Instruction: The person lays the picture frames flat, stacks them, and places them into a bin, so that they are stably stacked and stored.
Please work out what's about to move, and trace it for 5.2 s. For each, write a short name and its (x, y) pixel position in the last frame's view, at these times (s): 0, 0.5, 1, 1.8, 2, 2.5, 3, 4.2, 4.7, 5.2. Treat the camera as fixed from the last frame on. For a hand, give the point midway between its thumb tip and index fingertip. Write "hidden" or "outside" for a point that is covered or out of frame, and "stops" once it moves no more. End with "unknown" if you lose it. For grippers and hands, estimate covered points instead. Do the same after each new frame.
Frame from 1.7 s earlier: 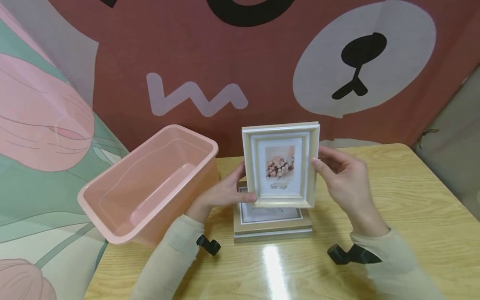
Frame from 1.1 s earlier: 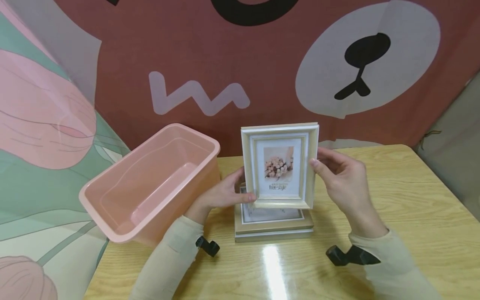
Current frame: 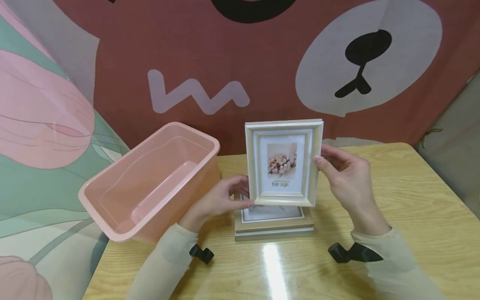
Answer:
cream picture frame with pink bouquet print: (283, 163) (284, 165) (281, 170) (277, 176) (276, 177) (274, 178) (273, 184) (271, 196) stops
left hand: (256, 196) (248, 188) (242, 187) (233, 185) (231, 183) (226, 179) (226, 175) (234, 175) (235, 178) (227, 190)
right hand: (318, 153) (320, 151) (324, 149) (326, 162) (326, 165) (320, 173) (319, 188) (313, 219) (312, 222) (322, 199)

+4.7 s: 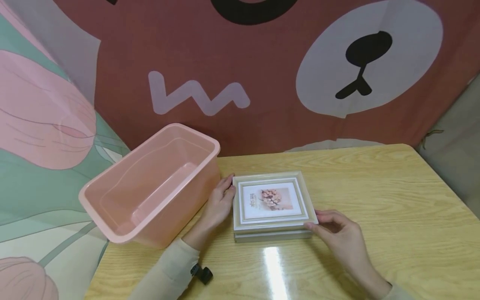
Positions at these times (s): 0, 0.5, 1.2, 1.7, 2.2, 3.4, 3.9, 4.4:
left hand: (236, 179) (228, 191) (235, 207) (234, 209) (234, 209) (234, 198) stops
right hand: (313, 223) (322, 201) (314, 199) (311, 201) (314, 203) (314, 190) (312, 190) (310, 189)

